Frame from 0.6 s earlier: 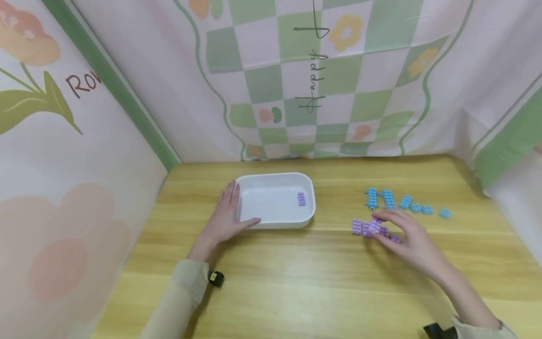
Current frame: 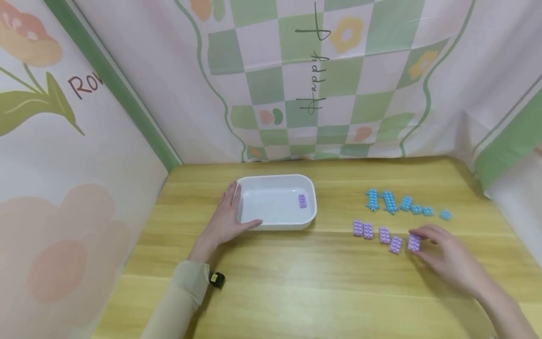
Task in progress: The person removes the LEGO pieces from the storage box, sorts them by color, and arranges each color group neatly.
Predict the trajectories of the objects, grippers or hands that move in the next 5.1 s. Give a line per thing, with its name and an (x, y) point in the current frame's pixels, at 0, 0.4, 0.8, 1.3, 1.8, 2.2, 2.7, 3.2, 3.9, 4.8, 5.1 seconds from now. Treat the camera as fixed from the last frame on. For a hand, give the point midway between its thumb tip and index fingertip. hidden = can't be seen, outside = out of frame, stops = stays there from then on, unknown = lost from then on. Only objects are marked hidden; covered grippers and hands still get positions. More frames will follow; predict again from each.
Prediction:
purple LEGO brick: (302, 201) (302, 201) (302, 201) (302, 201) (302, 201) (302, 201) (299, 197) (306, 188) (353, 214) (411, 252) (417, 250)
right hand: (421, 244) (421, 248) (413, 235) (353, 206) (312, 195) (314, 206) (311, 202) (316, 187) (361, 215) (419, 253) (424, 252)

